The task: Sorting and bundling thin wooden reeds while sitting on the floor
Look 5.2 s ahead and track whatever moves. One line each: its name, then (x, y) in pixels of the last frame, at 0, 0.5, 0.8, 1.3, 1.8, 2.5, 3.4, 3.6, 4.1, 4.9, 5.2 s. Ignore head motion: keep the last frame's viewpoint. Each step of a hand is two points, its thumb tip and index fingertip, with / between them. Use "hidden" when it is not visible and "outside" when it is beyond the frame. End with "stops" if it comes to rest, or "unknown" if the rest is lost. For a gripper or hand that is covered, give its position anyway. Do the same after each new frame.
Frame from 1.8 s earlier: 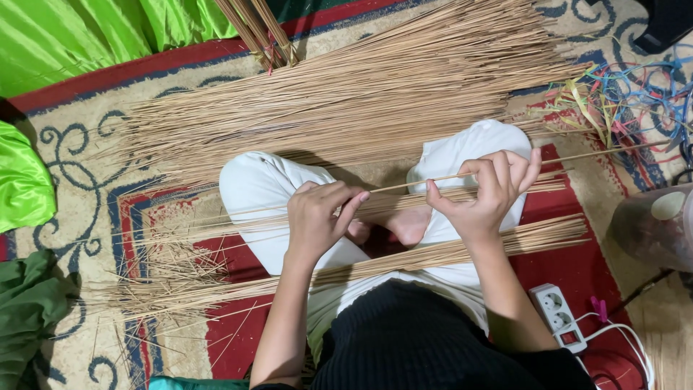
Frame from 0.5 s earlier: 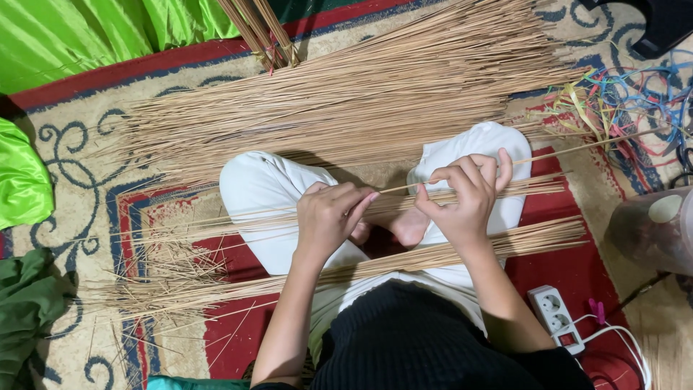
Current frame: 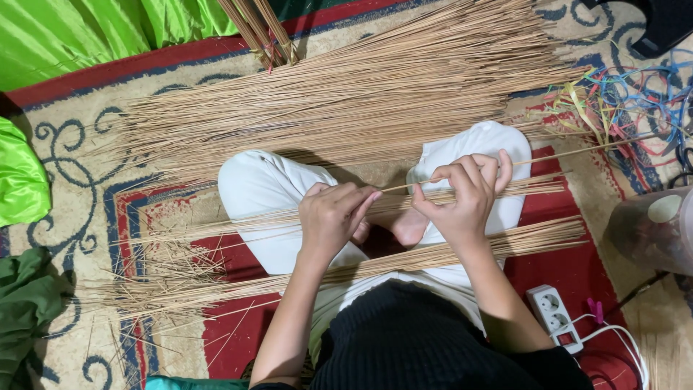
right hand: (419, 184)/(434, 182) (419, 185)/(437, 186) (430, 184)/(437, 185) (420, 183)/(433, 183) (427, 181)/(433, 182) (425, 184)/(433, 183) (418, 185)/(433, 181) (421, 181)/(433, 183) (434, 179)/(440, 181) (403, 191)/(428, 186) (409, 188)/(429, 187)

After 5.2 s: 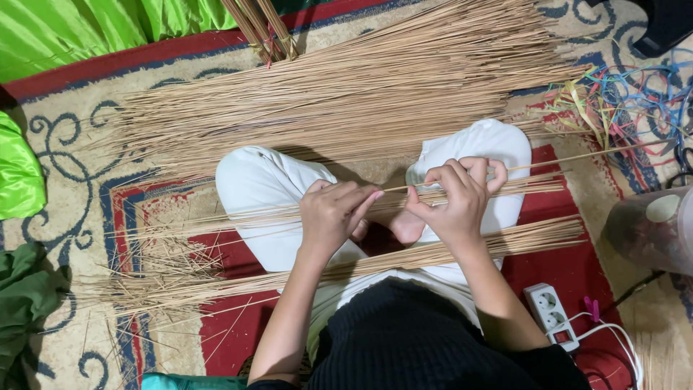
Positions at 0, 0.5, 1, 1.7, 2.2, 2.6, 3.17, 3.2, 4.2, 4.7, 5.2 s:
right hand: (410, 186)/(430, 185) (433, 178)/(438, 179) (415, 186)/(443, 184) (407, 189)/(427, 190) (420, 185)/(419, 184) (409, 187)/(423, 189) (404, 191)/(429, 191) (404, 191)/(431, 191) (409, 190)/(426, 190) (415, 188)/(428, 193) (399, 194)/(427, 195)

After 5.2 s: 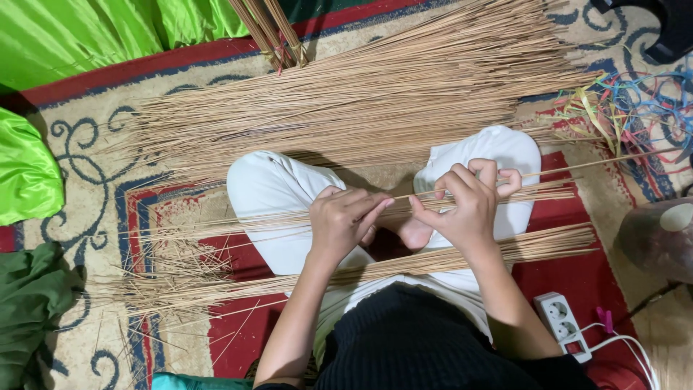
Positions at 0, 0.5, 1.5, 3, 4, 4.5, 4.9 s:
long thin wooden reed: (406, 196) (406, 179) (409, 174) (399, 169) (408, 171) (407, 158) (411, 157)
left hand: (385, 203)/(388, 198) (353, 187)/(342, 191) (337, 178)/(326, 188) (317, 177)/(309, 180) (336, 167)/(355, 165) (284, 162)/(303, 162) (306, 161)/(320, 155)
right hand: (409, 200)/(436, 201) (468, 176)/(465, 183) (482, 168)/(472, 172) (476, 162)/(489, 169) (447, 165)/(469, 165) (510, 146)/(604, 166) (498, 152)/(502, 153)

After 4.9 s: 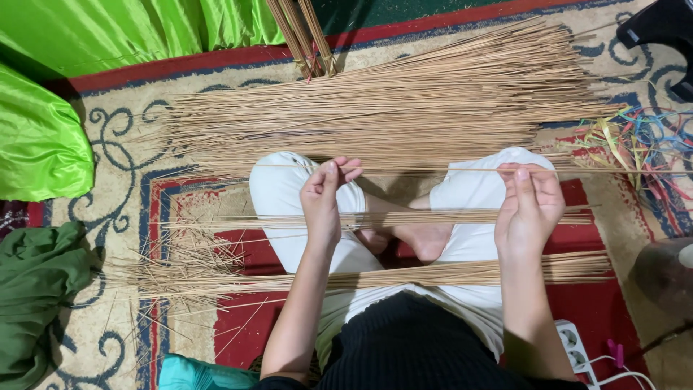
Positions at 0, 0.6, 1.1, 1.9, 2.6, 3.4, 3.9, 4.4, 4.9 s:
long thin wooden reed: (433, 169) (434, 169) (428, 187) (416, 183) (409, 193) (378, 205) (374, 211) (384, 202) (402, 185)
left hand: (332, 164)/(345, 161) (346, 169)/(355, 160) (388, 185)/(401, 184) (378, 179)/(387, 180) (400, 197)/(405, 188) (411, 206)/(417, 197) (418, 208)/(423, 202) (409, 202)/(416, 196) (384, 185)/(392, 180)
right hand: (519, 171)/(522, 172) (524, 173)/(523, 167) (489, 179)/(470, 183) (513, 179)/(497, 181) (462, 193)/(466, 188) (453, 198)/(465, 193) (453, 199)/(474, 195) (465, 195)/(473, 193) (516, 182)/(516, 179)

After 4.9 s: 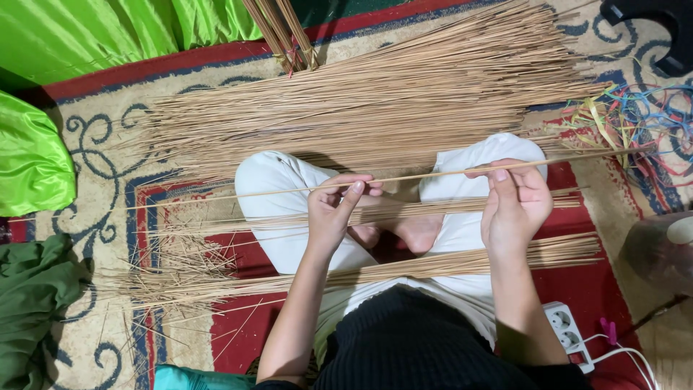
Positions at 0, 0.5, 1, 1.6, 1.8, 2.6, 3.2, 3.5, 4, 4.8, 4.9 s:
long thin wooden reed: (384, 180) (380, 178) (343, 187) (283, 187) (277, 185) (259, 181) (260, 184) (259, 185) (265, 201) (299, 180) (310, 178)
left hand: (365, 181)/(374, 175) (358, 179)/(366, 173) (384, 188)/(389, 180) (363, 178)/(370, 174) (358, 177)/(364, 173) (348, 174)/(355, 170) (351, 174)/(357, 168) (354, 176)/(361, 171) (380, 187)/(386, 178) (352, 174)/(352, 163) (341, 171)/(343, 162)
right hand: (499, 170)/(499, 166) (498, 171)/(497, 171) (442, 184)/(432, 182) (473, 178)/(459, 171) (484, 177)/(463, 168) (481, 175)/(458, 168) (491, 170)/(458, 161) (482, 173)/(459, 168) (468, 175)/(454, 166) (507, 170)/(524, 165) (521, 171)/(542, 167)

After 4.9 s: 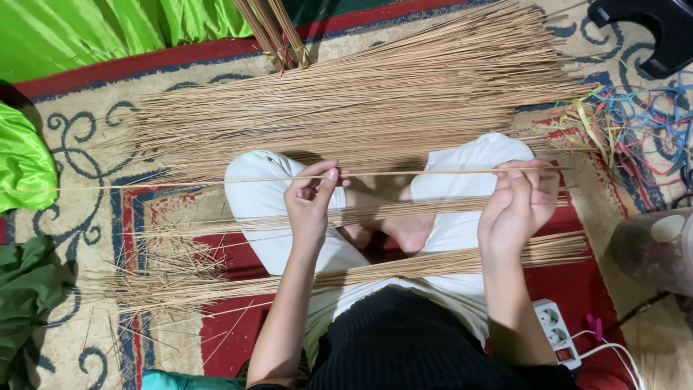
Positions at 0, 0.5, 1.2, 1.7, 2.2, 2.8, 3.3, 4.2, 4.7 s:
long thin wooden reed: (303, 178) (360, 183) (387, 178) (409, 189) (420, 181) (418, 166) (458, 173) (383, 195) (373, 204)
left hand: (335, 171)/(337, 162) (354, 178)/(358, 166) (340, 172)/(350, 162) (366, 183)/(374, 172) (323, 171)/(337, 158) (271, 165)/(265, 146) (380, 187)/(370, 161) (363, 198)/(362, 197) (354, 209)/(353, 207)
right hand: (514, 171)/(534, 166) (455, 175)/(468, 176) (472, 169)/(491, 171) (438, 182)/(454, 184) (496, 170)/(505, 173) (504, 160)/(509, 155) (442, 166)/(465, 169) (446, 201)/(447, 196) (440, 204)/(436, 205)

